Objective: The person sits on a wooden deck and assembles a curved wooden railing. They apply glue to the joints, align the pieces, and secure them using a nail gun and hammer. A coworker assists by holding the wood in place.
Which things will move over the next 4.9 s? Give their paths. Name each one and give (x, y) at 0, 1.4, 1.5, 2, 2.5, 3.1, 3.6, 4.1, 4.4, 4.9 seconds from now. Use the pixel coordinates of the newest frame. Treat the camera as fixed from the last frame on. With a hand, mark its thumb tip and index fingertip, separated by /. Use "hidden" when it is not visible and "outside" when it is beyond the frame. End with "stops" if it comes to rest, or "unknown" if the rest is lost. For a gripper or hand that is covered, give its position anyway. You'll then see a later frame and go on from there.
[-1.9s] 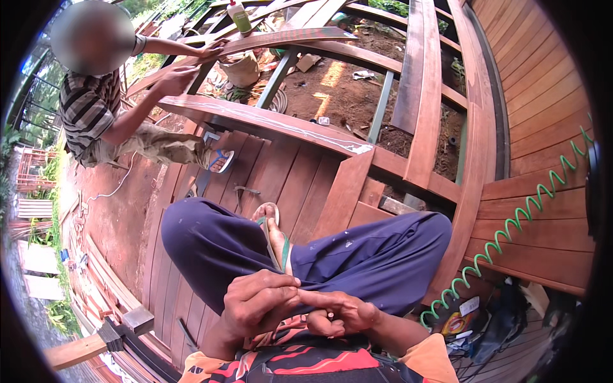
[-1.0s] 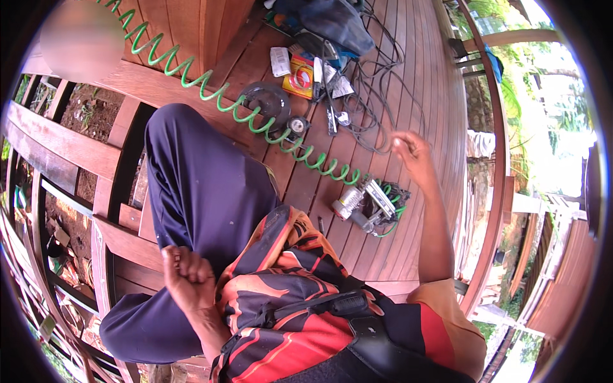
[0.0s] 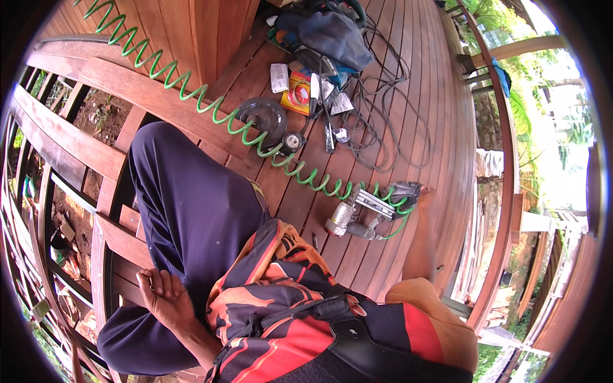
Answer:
black plastic bag: (405, 194) (232, 77) (236, 77) stops
left hand: (137, 275)/(147, 275) (151, 302)/(161, 302) (151, 300)/(161, 300) (150, 296)/(161, 296) (153, 293)/(163, 295) (154, 290)/(163, 290) (153, 279)/(163, 281) (155, 279)/(165, 280) (155, 275)/(163, 276) (154, 264)/(166, 265)
right hand: (418, 182)/(423, 187) (256, 50)/(260, 46) (271, 47)/(275, 49) (265, 124)/(259, 111) (231, 109)/(215, 106) (119, 171)/(121, 185) (136, 130)/(130, 137) (135, 117)/(132, 126) (138, 108)/(129, 118) (155, 63)/(154, 52)

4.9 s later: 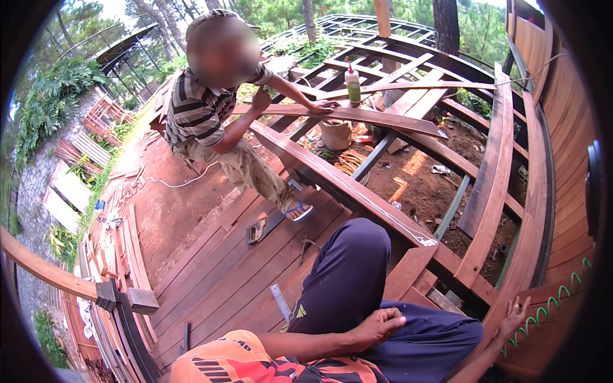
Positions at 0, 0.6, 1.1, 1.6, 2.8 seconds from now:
black plastic bag: (484, 377) (484, 377) (484, 377) (477, 377) outside
left hand: (405, 318)/(398, 325) (411, 316)/(400, 323) (403, 318)/(394, 325) (393, 318)/(385, 324) (234, 236)/(243, 239)
right hand: (519, 305)/(526, 298) (519, 343)/(527, 333) outside outside/(480, 377) outside

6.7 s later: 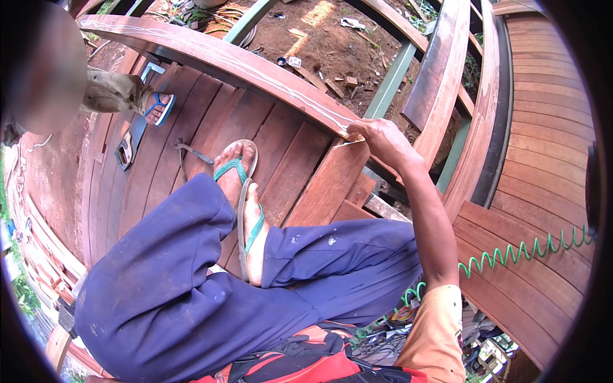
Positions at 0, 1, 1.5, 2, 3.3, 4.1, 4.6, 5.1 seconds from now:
right hand: (366, 132)/(354, 129) (432, 328)/(435, 320) (409, 290)/(419, 276) (319, 244)/(320, 237) (309, 217)/(320, 219) (310, 212)/(315, 209) (307, 219)/(312, 219) (303, 217)/(305, 214)

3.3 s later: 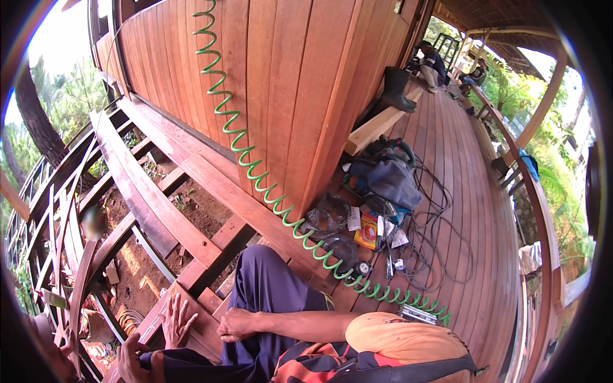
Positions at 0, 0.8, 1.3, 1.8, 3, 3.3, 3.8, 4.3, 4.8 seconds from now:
long wooden plank with mitred end: (81, 278) (81, 278) (81, 278) (81, 278) (81, 278) (81, 278) (81, 278) (145, 335) (137, 340)
left hand: (155, 351)/(136, 333) (156, 362)/(134, 345) (156, 362)/(135, 345) (158, 367)/(137, 349) (177, 367)/(147, 353) (157, 373)/(135, 365) (135, 351)/(142, 350) (174, 325)/(185, 330) (189, 314)/(196, 318)
right hand: (225, 340)/(230, 332) (225, 337)/(224, 333) (227, 341)/(231, 337) (227, 343)/(228, 340) (236, 333)/(229, 334) (229, 331)/(221, 330) (177, 259)/(175, 258) (188, 281)/(186, 279) (188, 278)/(188, 277)

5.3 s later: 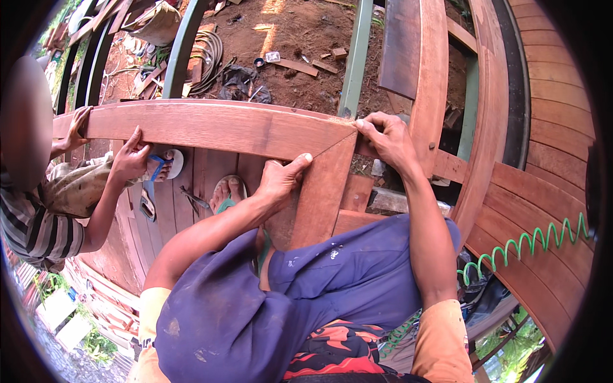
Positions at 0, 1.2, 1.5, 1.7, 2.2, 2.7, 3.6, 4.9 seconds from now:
steel try square with teal handle: hidden hidden hidden (216, 273) (216, 273) (184, 309) outside (245, 163)
long wooden plank with mitred end: (206, 124) (201, 122) (172, 127) (159, 130) (159, 130) (159, 130) (178, 127) (209, 124)
left hand: (309, 155)/(306, 163) (307, 158)/(305, 167) (295, 162)/(296, 167) (186, 188)/(187, 174) (163, 282)/(120, 235) (270, 292)/(265, 295) outside (303, 186)/(304, 184)
right hand: (358, 125)/(361, 127) (360, 122)/(366, 126) (366, 115)/(366, 122) (390, 99)/(385, 96) (187, 231)/(182, 221) (421, 168)/(414, 162) (328, 113)/(337, 95) (345, 128)/(349, 118)

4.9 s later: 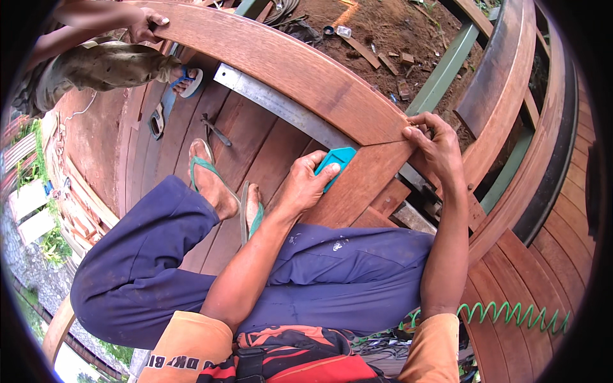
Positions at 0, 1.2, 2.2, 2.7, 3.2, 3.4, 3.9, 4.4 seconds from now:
steel try square with teal handle: (297, 117) (297, 112) (263, 137) (250, 129) stops
long wooden plank with mitred end: (283, 59) (284, 68) (286, 60) (271, 56) (267, 52) (269, 56) (265, 55) (270, 52)
left hand: (340, 167)/(339, 165) (343, 167)/(339, 167) (291, 152)/(276, 151) (388, 106)/(364, 95) (386, 97)/(364, 87) (383, 97)/(361, 89) (370, 100)/(362, 93) (381, 94)/(364, 89)
right hand: (405, 132)/(411, 124) (407, 128)/(412, 126) (403, 130)/(409, 124) (398, 135)/(407, 128) (460, 143)/(453, 142) (454, 134)/(442, 140) (374, 82)/(394, 78) (416, 143)/(406, 125)

